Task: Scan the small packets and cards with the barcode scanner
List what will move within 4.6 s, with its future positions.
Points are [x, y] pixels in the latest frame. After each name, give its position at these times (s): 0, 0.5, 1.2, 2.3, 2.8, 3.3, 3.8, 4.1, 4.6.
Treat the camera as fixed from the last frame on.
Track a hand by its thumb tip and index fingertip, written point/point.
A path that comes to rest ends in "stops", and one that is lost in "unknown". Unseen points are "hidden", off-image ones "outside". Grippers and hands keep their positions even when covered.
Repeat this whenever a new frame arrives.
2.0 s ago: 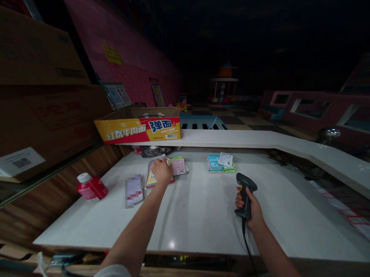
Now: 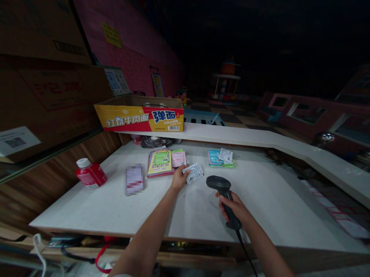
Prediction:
black barcode scanner: [224, 198] [242, 187] [242, 185] [241, 184] [241, 184] [242, 186] stops
white packet: [193, 173] [197, 171] [216, 150] [217, 149] [215, 152] stops
green packet: [161, 159] [161, 159] [161, 159] [161, 159] [161, 159] [161, 159] [160, 156] [160, 153] [198, 170]
left hand: [191, 170]/[190, 169] [193, 170]/[189, 171] [211, 152]/[210, 153] [225, 162]/[225, 156] [222, 162]/[221, 155] [195, 156]/[194, 151] [165, 159]/[153, 161] [161, 156]/[156, 156] [194, 167]/[191, 169]
right hand: [220, 195]/[219, 196] [243, 181]/[237, 183] [242, 178]/[236, 181] [242, 177]/[235, 180] [242, 178]/[236, 180] [241, 180]/[236, 182] stops

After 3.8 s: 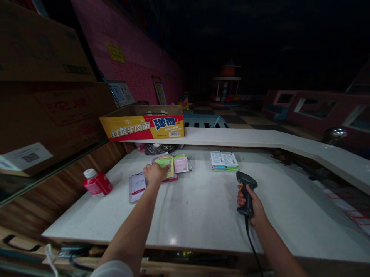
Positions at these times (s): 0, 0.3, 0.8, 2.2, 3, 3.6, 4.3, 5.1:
black barcode scanner: [247, 192] [247, 192] [246, 192] [218, 207] [247, 191] stops
green packet: [163, 162] [163, 159] [201, 174] [195, 170] [203, 176] [225, 153] [227, 155] [228, 156]
left hand: [168, 165]/[156, 167] [164, 162]/[159, 162] [196, 172]/[194, 174] [190, 172]/[187, 174] [197, 174]/[193, 176] [224, 154]/[218, 156] [227, 163]/[226, 157] [200, 159]/[199, 156]
right hand: [245, 186]/[240, 187] [245, 186]/[241, 187] [244, 186]/[239, 188] [213, 199]/[212, 202] [248, 186]/[242, 186] stops

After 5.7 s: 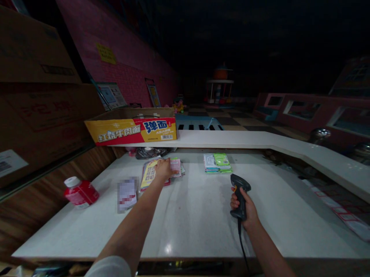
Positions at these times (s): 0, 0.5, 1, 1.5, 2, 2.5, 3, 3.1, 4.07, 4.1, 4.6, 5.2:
black barcode scanner: [240, 195] [239, 195] [224, 208] [223, 211] [239, 196] stops
pink packet: [175, 167] [189, 176] [187, 178] [186, 178] [188, 175] [204, 162] [209, 156] stops
left hand: [176, 171]/[170, 161] [186, 173]/[186, 172] [184, 176]/[184, 176] [184, 176]/[184, 176] [189, 178]/[186, 173] [202, 165]/[198, 166] [210, 158]/[208, 158] [212, 160]/[209, 159] [174, 166]/[173, 164] [174, 166]/[172, 165] [179, 170]/[172, 162] [178, 167]/[177, 158]
right hand: [239, 188]/[234, 189] [237, 189]/[232, 190] [217, 203]/[216, 203] [215, 207]/[216, 207] [236, 188]/[231, 190] [238, 185]/[233, 187] [237, 184]/[232, 187] [237, 184]/[232, 187] [237, 188]/[233, 189] stops

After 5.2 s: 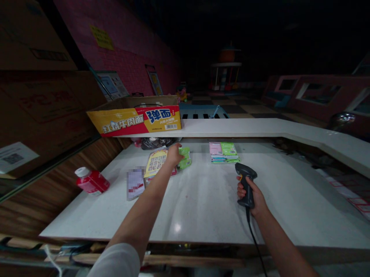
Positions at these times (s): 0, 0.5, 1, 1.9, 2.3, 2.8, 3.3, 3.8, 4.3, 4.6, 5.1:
black barcode scanner: [246, 183] [241, 186] [228, 200] [245, 184] stops
green packet: [184, 155] [194, 171] [195, 171] [194, 171] [204, 160] [224, 143] [227, 145] stops
green packet: [185, 164] [185, 164] [185, 164] [185, 164] [185, 164] [185, 164] [185, 164] [185, 164] [185, 164] [185, 164] [182, 154]
left hand: [183, 157]/[182, 148] [189, 166]/[188, 166] [188, 166]/[189, 165] [190, 165]/[187, 166] [201, 156]/[195, 157] [226, 145]/[221, 145] [223, 145]/[220, 141] [226, 154]/[223, 148] [209, 152]/[208, 149] [182, 158]/[177, 152] [182, 162]/[177, 149]
right hand: [245, 177]/[239, 178] [238, 180]/[234, 181] [219, 198]/[221, 198] [244, 177]/[237, 178] [246, 175]/[238, 177] [244, 174]/[238, 176] [244, 172]/[237, 175] [244, 173]/[237, 175] [244, 174]/[238, 176] stops

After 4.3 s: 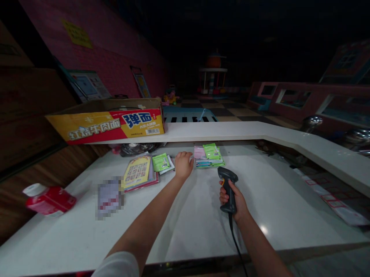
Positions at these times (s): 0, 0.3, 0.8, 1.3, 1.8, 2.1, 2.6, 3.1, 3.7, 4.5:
black barcode scanner: [228, 189] [228, 189] [228, 190] [229, 190] [226, 192] [217, 199] [207, 219] [219, 196] [226, 190] [225, 189]
green packet: [161, 162] [161, 162] [165, 163] [164, 160] [170, 179] [170, 181] [170, 180] [172, 183] [190, 156] [199, 151]
left hand: [193, 159]/[192, 155] [165, 166]/[160, 159] [165, 171]/[160, 156] [159, 167]/[161, 149] [174, 176]/[170, 175] [171, 176]/[170, 175] [172, 176]/[170, 176] [171, 175]/[170, 176] [192, 160]/[189, 161] [199, 154]/[197, 152]
right hand: [228, 181]/[223, 183] [227, 182]/[222, 184] [227, 183]/[222, 184] [227, 183]/[222, 185] [223, 185]/[219, 187] [211, 194]/[210, 195] [197, 216]/[201, 217] [215, 192]/[212, 193] [225, 183]/[219, 185] [224, 181]/[218, 184]

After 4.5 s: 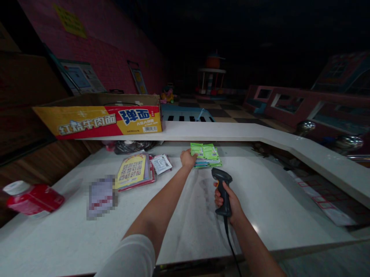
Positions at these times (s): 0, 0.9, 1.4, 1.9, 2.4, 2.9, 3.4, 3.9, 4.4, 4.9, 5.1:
black barcode scanner: [223, 190] [223, 192] [223, 192] [218, 198] [201, 221] [207, 219] [222, 194] stops
white packet: [161, 164] [164, 164] [167, 169] [170, 188] [171, 189] [171, 189] [171, 186] [198, 158] [208, 149] [212, 151] [212, 151]
left hand: [197, 154]/[195, 152] [164, 170]/[159, 159] [167, 174]/[164, 164] [168, 179]/[168, 179] [169, 180]/[170, 180] [169, 180]/[170, 180] [167, 176]/[165, 182] [195, 158]/[191, 158] [208, 152]/[206, 149] [210, 158]/[209, 153] [210, 158]/[208, 154]
right hand: [222, 182]/[216, 185] [222, 185]/[217, 187] [222, 185]/[216, 187] [212, 192]/[210, 194] [194, 229]/[197, 222] [197, 222]/[198, 217] [222, 188]/[215, 189] [223, 185]/[217, 187] stops

